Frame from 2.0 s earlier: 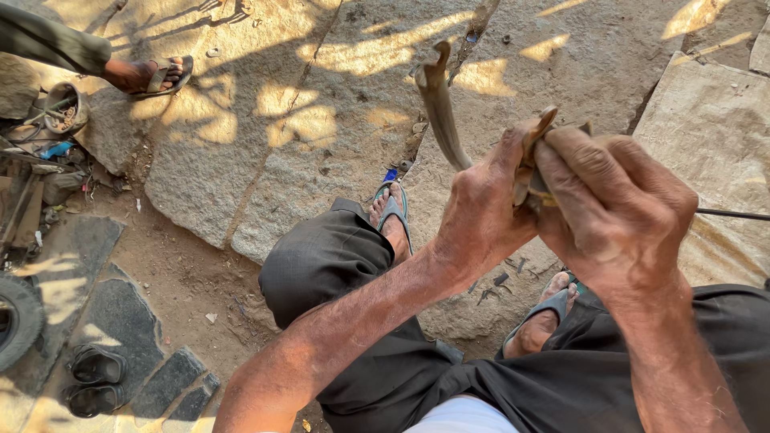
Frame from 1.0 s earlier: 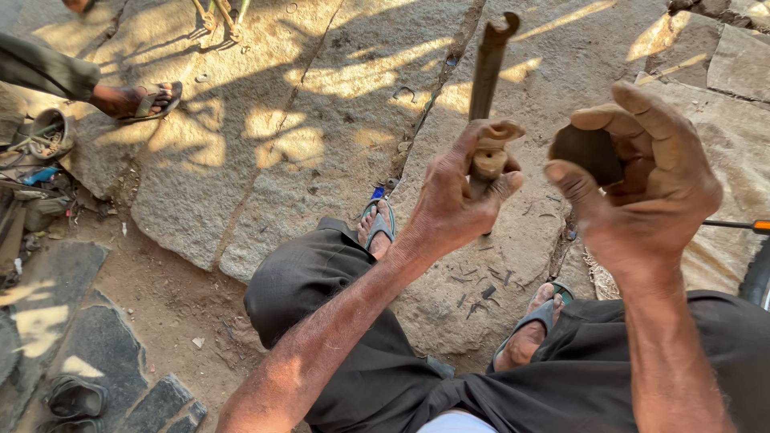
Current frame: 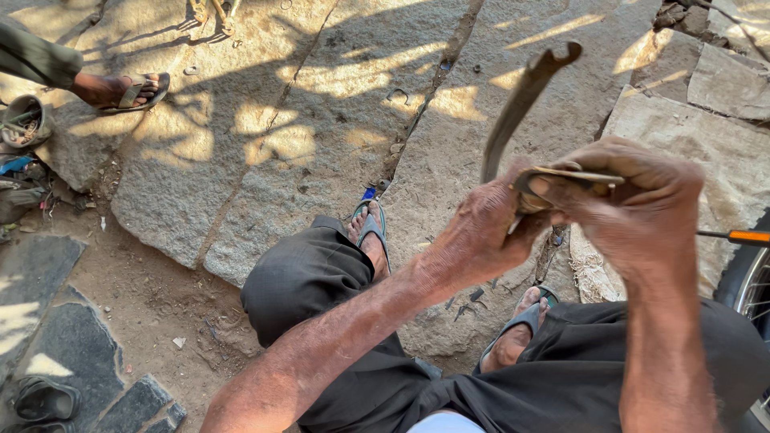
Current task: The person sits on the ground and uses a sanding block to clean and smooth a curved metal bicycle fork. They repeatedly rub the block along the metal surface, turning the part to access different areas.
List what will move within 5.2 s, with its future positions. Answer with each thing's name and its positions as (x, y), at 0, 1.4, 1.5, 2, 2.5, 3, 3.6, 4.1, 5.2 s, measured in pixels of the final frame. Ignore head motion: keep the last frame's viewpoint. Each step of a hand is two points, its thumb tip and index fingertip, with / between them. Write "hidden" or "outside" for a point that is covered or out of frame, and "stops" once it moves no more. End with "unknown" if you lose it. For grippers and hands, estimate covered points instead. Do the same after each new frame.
curved metal bicycle fork: (491, 166) (487, 176) (490, 176) (490, 180) (548, 157) (507, 163) (498, 157) (526, 124) (502, 167)
dark folded sanding pad: (569, 179) (562, 197) (539, 195) (563, 204) (590, 183) (583, 177) (552, 178) (539, 158) (569, 191)
left hand: (558, 216)/(553, 187) (549, 232)/(545, 205) (552, 232)/(555, 203) (547, 239)/(549, 211) (590, 241)/(574, 246) (578, 228)/(571, 204) (556, 229)/(549, 215) (546, 238)/(547, 219) (557, 227)/(546, 202)
right hand: (551, 176)/(559, 166) (543, 218)/(551, 191) (533, 198)/(549, 181) (539, 208)/(549, 197) (508, 186)/(515, 172) (519, 188)/(526, 173) (538, 189)/(534, 169) (533, 169)/(552, 164) (542, 200)/(555, 205)

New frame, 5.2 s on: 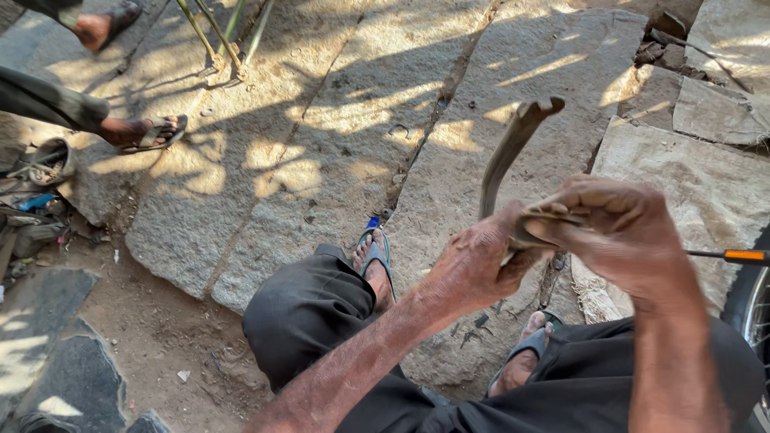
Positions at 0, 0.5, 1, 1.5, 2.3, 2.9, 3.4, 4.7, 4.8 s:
curved metal bicycle fork: (488, 198) (488, 180) (483, 195) (485, 196) (484, 189) (482, 200) (464, 200) (467, 210) (464, 210)
dark folded sanding pad: (547, 219) (512, 208) (531, 216) (539, 227) (521, 211) (527, 218) (536, 219) (514, 213) (508, 207)
left hand: (541, 253)/(530, 230) (525, 249)/(524, 244) (528, 251)/(521, 222) (533, 253)/(525, 222) (525, 259)/(525, 242) (527, 260)/(519, 250) (526, 255)/(508, 225) (543, 117)/(535, 113) (530, 115)/(528, 108)
right hand: (524, 227)/(536, 231) (544, 205)/(537, 208) (523, 218)/(532, 223) (529, 250)/(525, 234) (532, 204)/(537, 208) (521, 216)/(533, 225) (526, 231)/(528, 223) (519, 215)/(512, 202) (512, 207)/(504, 192)

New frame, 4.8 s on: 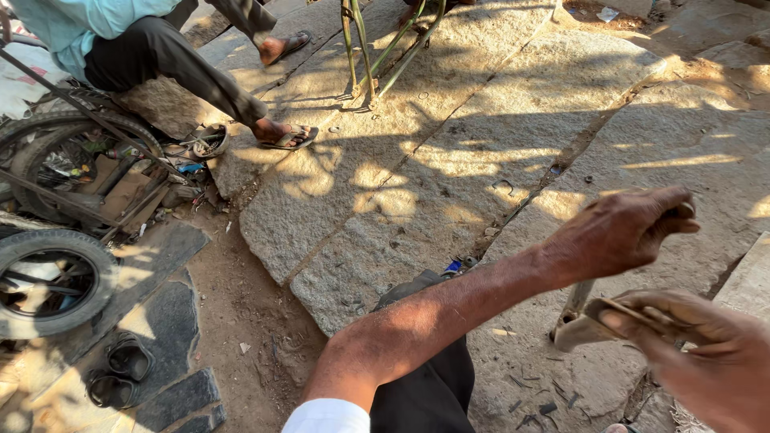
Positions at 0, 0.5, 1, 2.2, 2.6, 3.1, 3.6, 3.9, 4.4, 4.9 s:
curved metal bicycle fork: (577, 301) (569, 302) (567, 326) (573, 311) (570, 315) (573, 318) (564, 334) (572, 325) (561, 340) (561, 340)
dark folded sanding pad: (630, 315) (638, 307) (599, 305) (627, 321) (628, 321) (657, 328) (591, 313) (630, 338) (599, 327) (600, 326)
left hand: (687, 229)/(685, 221) (665, 218)/(666, 209) (678, 231)/(676, 223) (673, 238)/(677, 227) (675, 237)/(685, 221) (669, 235)/(679, 205) (676, 252)/(687, 218) (675, 253)/(684, 222) (685, 258)/(697, 230) (688, 259)/(701, 227)
right hand: (636, 316)/(630, 298) (628, 313)/(634, 299) (596, 306)/(610, 298) (594, 318)/(591, 313) (597, 319)/(602, 310) (616, 335)/(610, 319) (597, 321)/(618, 325) (616, 343)/(619, 333) (590, 331)/(617, 341) (596, 332)/(627, 346)

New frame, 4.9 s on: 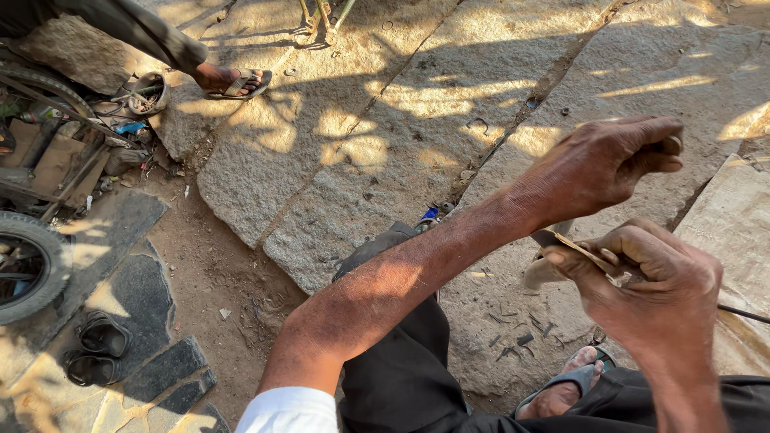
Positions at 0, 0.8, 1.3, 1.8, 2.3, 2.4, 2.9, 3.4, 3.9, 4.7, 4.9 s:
curved metal bicycle fork: (538, 269) (536, 273) (544, 255) (542, 255) (542, 255) (544, 251) (541, 253) (544, 254) (571, 251) (551, 241) (547, 254)
dark folded sanding pad: (577, 251) (577, 258) (619, 279) (620, 275) (675, 280) (718, 270) (656, 300) (666, 321) (625, 336) (735, 346) (678, 343)
left hand: (668, 168)/(683, 130) (671, 179)/(688, 140) (677, 178)/(693, 138) (675, 177)/(691, 141) (663, 158)/(671, 147) (655, 150)/(659, 139) (661, 163)/(671, 132) (669, 177)/(674, 161) (658, 173)/(649, 155) (642, 167)/(640, 147) (639, 170)/(636, 150)
right hand: (573, 258)/(605, 268) (570, 269)/(582, 265) (581, 294)/(575, 272) (591, 282)/(583, 263) (647, 284)/(628, 263) (689, 268)/(682, 244) (638, 304)/(634, 283) (623, 321)/(604, 261) (584, 340)/(570, 272) (673, 339)/(691, 313) (654, 349)/(658, 316)

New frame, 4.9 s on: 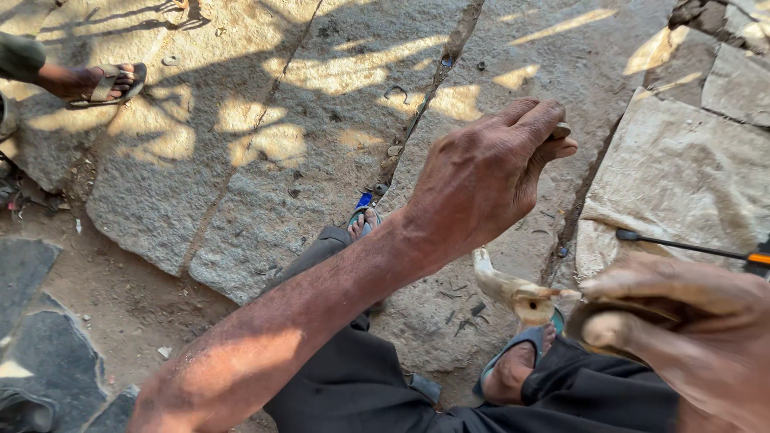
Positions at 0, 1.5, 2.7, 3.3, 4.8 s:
curved metal bicycle fork: (485, 265) (490, 264) (486, 250) (484, 250) (483, 208)
dark folded sanding pad: (626, 322) (568, 278) (545, 249) (545, 255) (545, 237)
left hand: (566, 153)/(559, 127) (574, 155)/(574, 116) (567, 128)/(559, 89) (566, 131)/(558, 87) (471, 88)/(453, 79)
right hand: (605, 332)/(604, 296) (535, 287)/(529, 266) (523, 259)/(532, 245) (517, 256)/(521, 243) (506, 254)/(523, 197)

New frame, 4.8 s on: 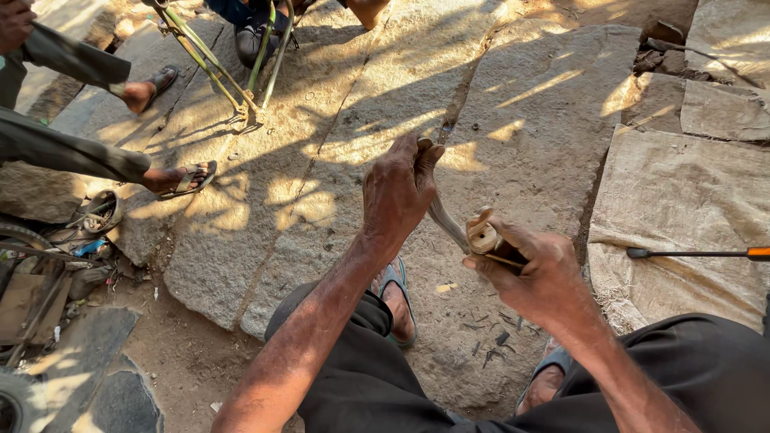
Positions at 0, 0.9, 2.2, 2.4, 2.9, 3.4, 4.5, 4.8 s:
curved metal bicycle fork: (455, 235) (483, 263) (442, 274) (452, 271) (448, 277) (463, 252) (459, 259) (448, 250)
dark folded sanding pad: (503, 254) (576, 232) (608, 239) (606, 214) (587, 207) (588, 257) (598, 237) (601, 238)
left hand: (437, 153)/(427, 150) (466, 210)/(445, 182) (539, 237)/(522, 240) (554, 252)/(519, 265) (554, 251)/(531, 261) (572, 272)/(563, 256) (556, 248)/(543, 257) (541, 255)/(525, 264)
right hand: (475, 268)/(484, 226) (543, 231)/(549, 206) (591, 244)/(596, 203) (581, 227)/(587, 206) (570, 203)/(573, 192) (564, 248)/(571, 242) (609, 232)/(583, 220) (603, 229)/(586, 237)

